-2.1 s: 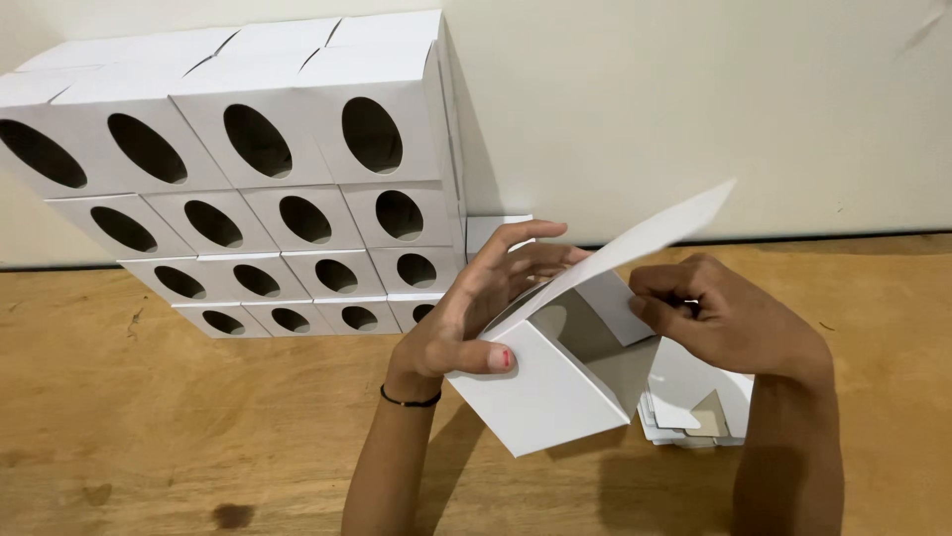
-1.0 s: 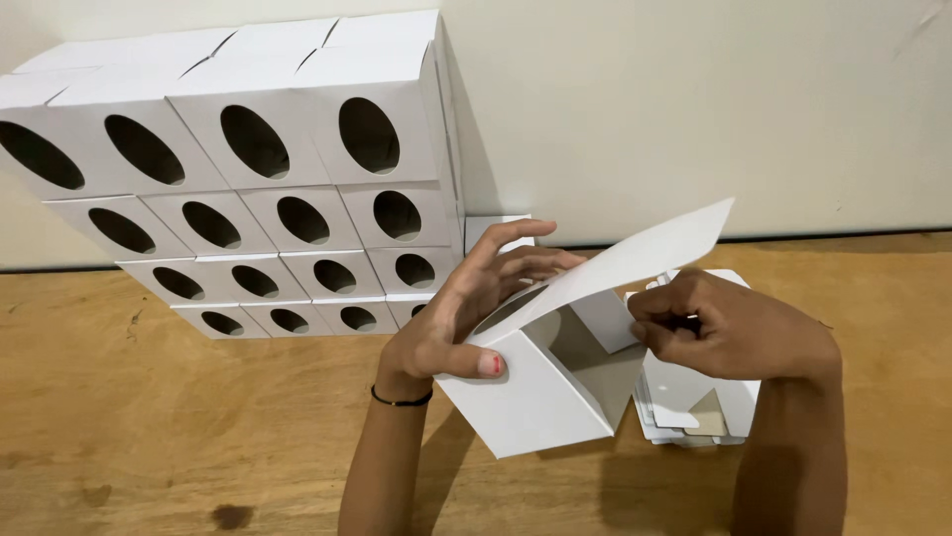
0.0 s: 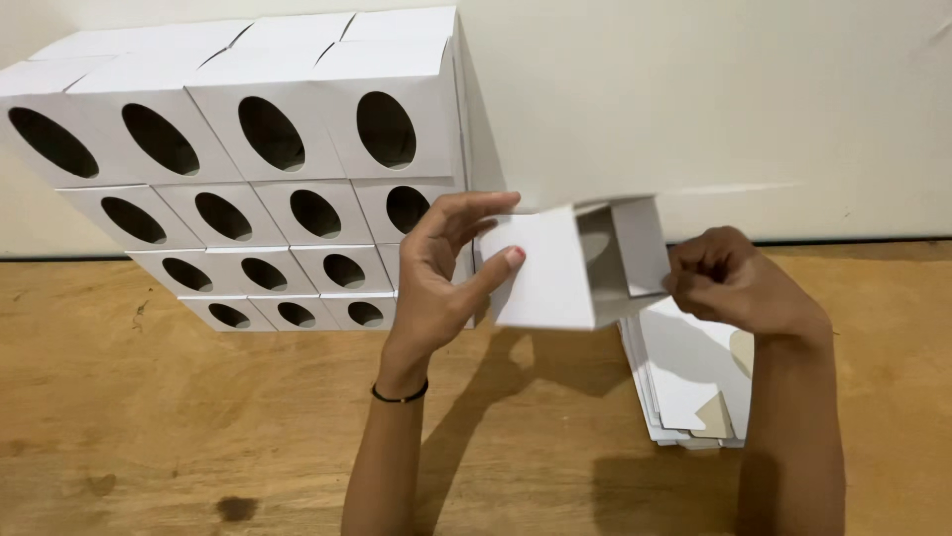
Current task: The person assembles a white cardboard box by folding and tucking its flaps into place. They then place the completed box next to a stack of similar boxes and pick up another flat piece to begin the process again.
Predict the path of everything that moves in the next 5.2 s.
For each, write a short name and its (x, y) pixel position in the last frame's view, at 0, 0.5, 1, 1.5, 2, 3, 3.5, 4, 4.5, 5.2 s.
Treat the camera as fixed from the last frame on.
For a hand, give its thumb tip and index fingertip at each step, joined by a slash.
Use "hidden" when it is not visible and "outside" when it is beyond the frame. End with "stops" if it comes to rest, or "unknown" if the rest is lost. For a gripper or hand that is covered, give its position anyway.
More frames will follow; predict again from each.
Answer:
white cardboard box with oval window: (573, 268) (605, 183) (549, 221) (552, 218) (547, 226) (562, 267) (562, 273) (619, 255) (662, 297) (650, 295)
left hand: (516, 248)/(501, 205) (580, 269)/(512, 170) (501, 229)/(520, 195) (490, 215)/(545, 202) (486, 231)/(546, 215) (505, 289)/(542, 261) (498, 293)/(528, 262) (562, 277)/(538, 213) (619, 327)/(608, 229) (597, 333)/(589, 246)
right hand: (670, 284)/(705, 302) (684, 259)/(720, 274) (652, 297)/(665, 285) (647, 257)/(647, 256) (647, 267)/(638, 262) (672, 324)/(604, 279) (754, 217)/(854, 148) (699, 223)/(673, 191) (689, 240)/(653, 232) (697, 270)/(656, 248)

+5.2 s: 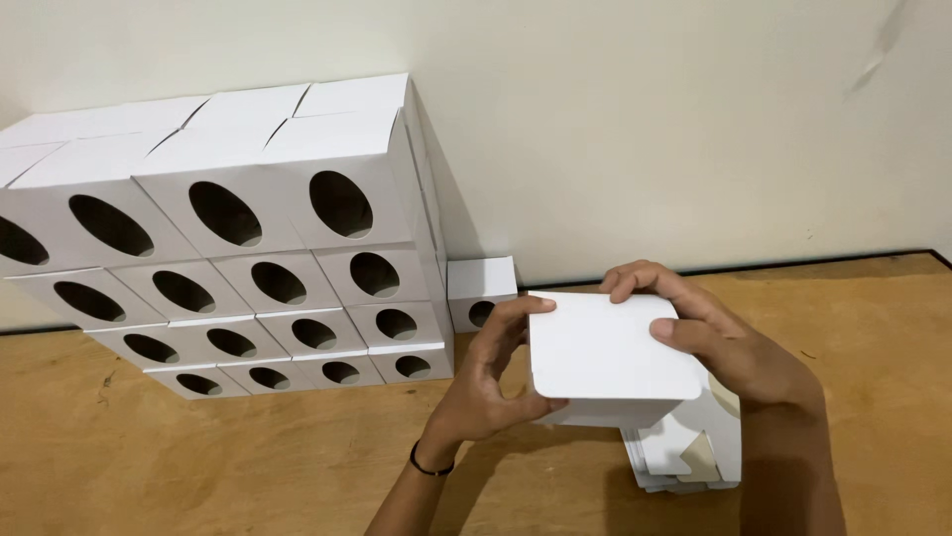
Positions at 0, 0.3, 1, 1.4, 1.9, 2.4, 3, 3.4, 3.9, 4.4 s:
white cardboard box with oval window: (613, 354) (598, 342) (601, 351) (596, 351) (579, 343) (559, 323) (549, 310) (547, 303) stops
left hand: (563, 398)/(548, 310) (543, 392)/(540, 319) (546, 404)/(549, 336) (538, 400)/(548, 333) (493, 319)/(508, 256) (537, 346)/(526, 320) (569, 379)/(459, 251) (561, 361)/(476, 253) (564, 369)/(504, 263) (571, 368)/(508, 267)
right hand: (656, 327)/(618, 302) (633, 319)/(600, 281) (646, 325)/(608, 289) (629, 313)/(604, 290) (621, 321)/(608, 286) (584, 340)/(579, 320) (573, 334)/(567, 334) (556, 350)/(550, 335) (539, 353)/(546, 362) (540, 348)/(554, 362)

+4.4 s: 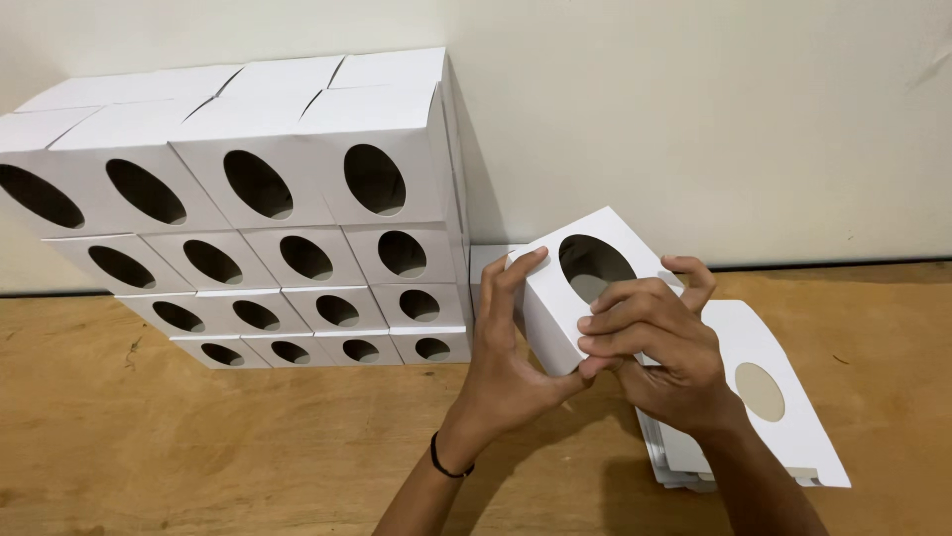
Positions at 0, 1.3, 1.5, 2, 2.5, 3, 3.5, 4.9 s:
white cardboard box with oval window: (589, 290) (579, 289) (581, 288) (572, 287) (580, 293) (576, 289) (580, 300) (600, 324)
left hand: (605, 361)/(545, 253) (597, 365)/(529, 242) (596, 365)/(525, 243) (589, 363)/(514, 240) (590, 371)/(517, 238) (584, 364)/(509, 236) (580, 360)/(515, 238) (577, 335)/(538, 254)
right hand: (572, 339)/(588, 354) (589, 331)/(598, 321) (592, 327)/(601, 324) (604, 322)/(611, 304) (620, 327)/(626, 311) (629, 302)/(631, 288) (644, 287)/(636, 284) (678, 263)/(631, 260)

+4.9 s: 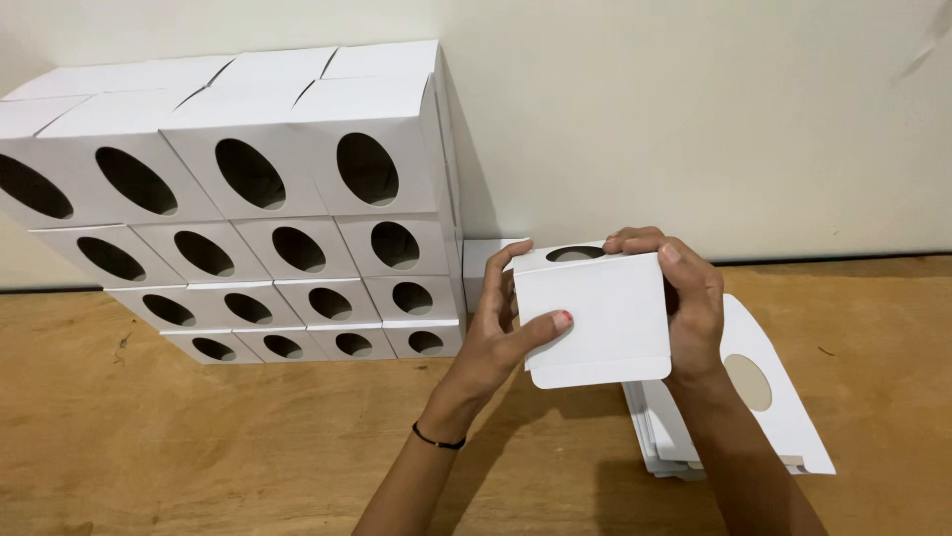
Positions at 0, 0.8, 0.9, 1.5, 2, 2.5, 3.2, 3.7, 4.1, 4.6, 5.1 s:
white cardboard box with oval window: (592, 313) (589, 300) (596, 295) (615, 318) (631, 362) (600, 400) (609, 421) (596, 391) (571, 405) (565, 384) (555, 387)
left hand: (569, 323)/(531, 246) (546, 289)/(549, 270) (535, 287)/(545, 254) (587, 358)/(561, 251) (587, 373)/(593, 281) (555, 298)/(568, 284) (549, 298)/(565, 286) (553, 305)/(558, 291) (576, 323)/(589, 315) (579, 311)/(586, 320) (570, 306)/(583, 314)
right hand: (668, 252)/(623, 250) (607, 370)/(609, 241) (610, 358)/(619, 237) (686, 281)/(627, 251) (663, 250)/(688, 294) (608, 289)/(610, 275) (605, 307)/(593, 300) (596, 339)/(586, 318) (584, 339)/(608, 358) (588, 330)/(632, 355) (587, 325)/(632, 348)

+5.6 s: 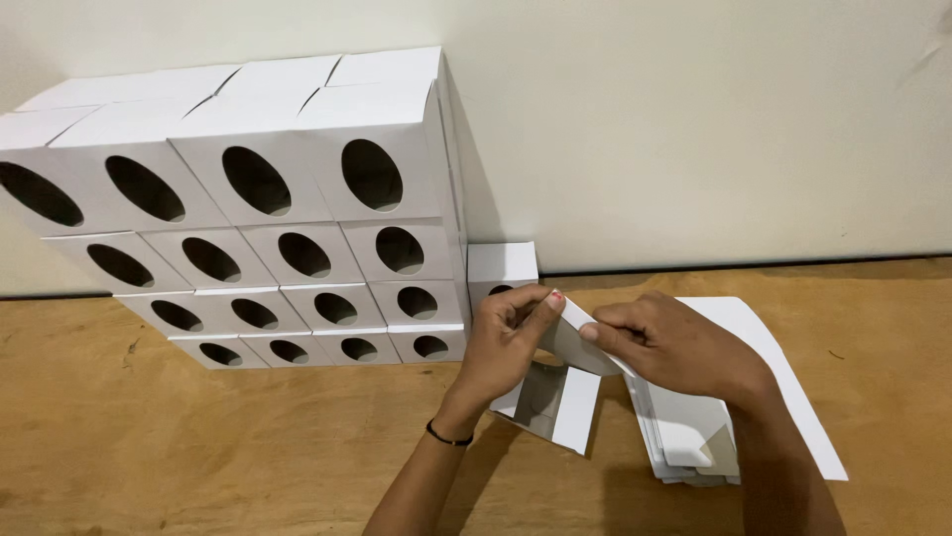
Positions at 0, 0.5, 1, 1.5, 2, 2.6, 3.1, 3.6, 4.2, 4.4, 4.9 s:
white cardboard box with oval window: (550, 387) (546, 384) (552, 381) (563, 388) (585, 396) (662, 376) (637, 343) (626, 343) (619, 335) (617, 318) (618, 297)
left hand: (559, 294)/(575, 308) (557, 291)/(567, 308) (554, 284)/(566, 305) (551, 285)/(551, 322) (555, 282)/(570, 301) (595, 464)/(614, 285) (605, 371)/(586, 274) (602, 389)/(583, 280) (604, 388)/(582, 282) (610, 382)/(576, 274) (612, 373)/(568, 276)
right hand: (585, 326)/(635, 353) (592, 325)/(652, 341) (611, 322)/(664, 342) (636, 318)/(691, 341) (619, 356)/(625, 290) (695, 239)/(690, 242) (657, 343)/(652, 309) (658, 356)/(639, 329) (671, 344)/(636, 336) (672, 330)/(641, 322) (686, 314)/(691, 276)

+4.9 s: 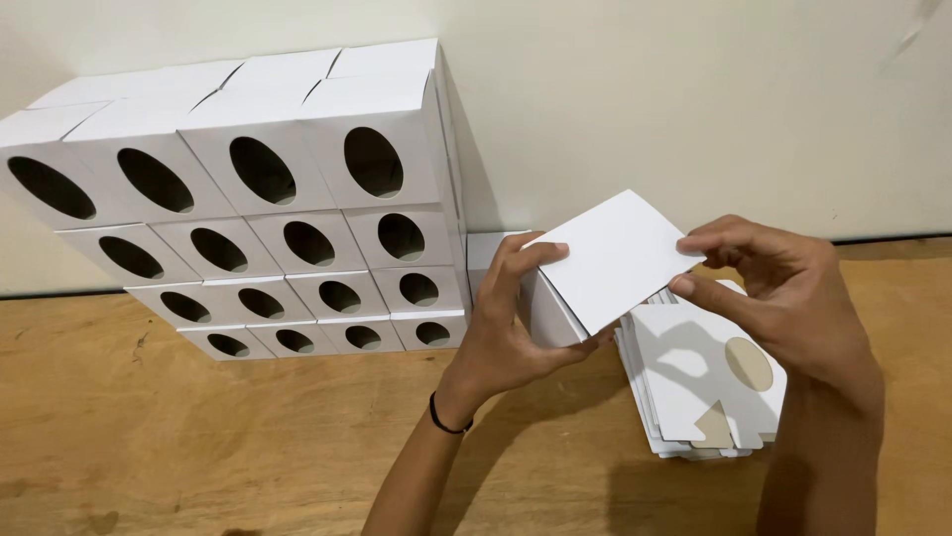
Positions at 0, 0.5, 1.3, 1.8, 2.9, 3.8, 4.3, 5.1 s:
white cardboard box with oval window: (610, 271) (613, 277) (586, 261) (586, 265) (583, 299) (582, 291) (572, 280) (589, 245)
left hand: (606, 343)/(561, 250) (601, 348)/(567, 261) (598, 324)/(552, 242) (581, 312)/(525, 229) (596, 317)/(556, 239) (547, 296)/(514, 222) (523, 272)/(513, 223) (553, 272)/(553, 231)
right hand: (675, 286)/(680, 250) (686, 298)/(688, 274) (653, 303)/(638, 271) (621, 286)/(649, 224) (608, 315)/(574, 288) (666, 275)/(651, 253) (630, 306)/(647, 187) (611, 289)/(680, 160)

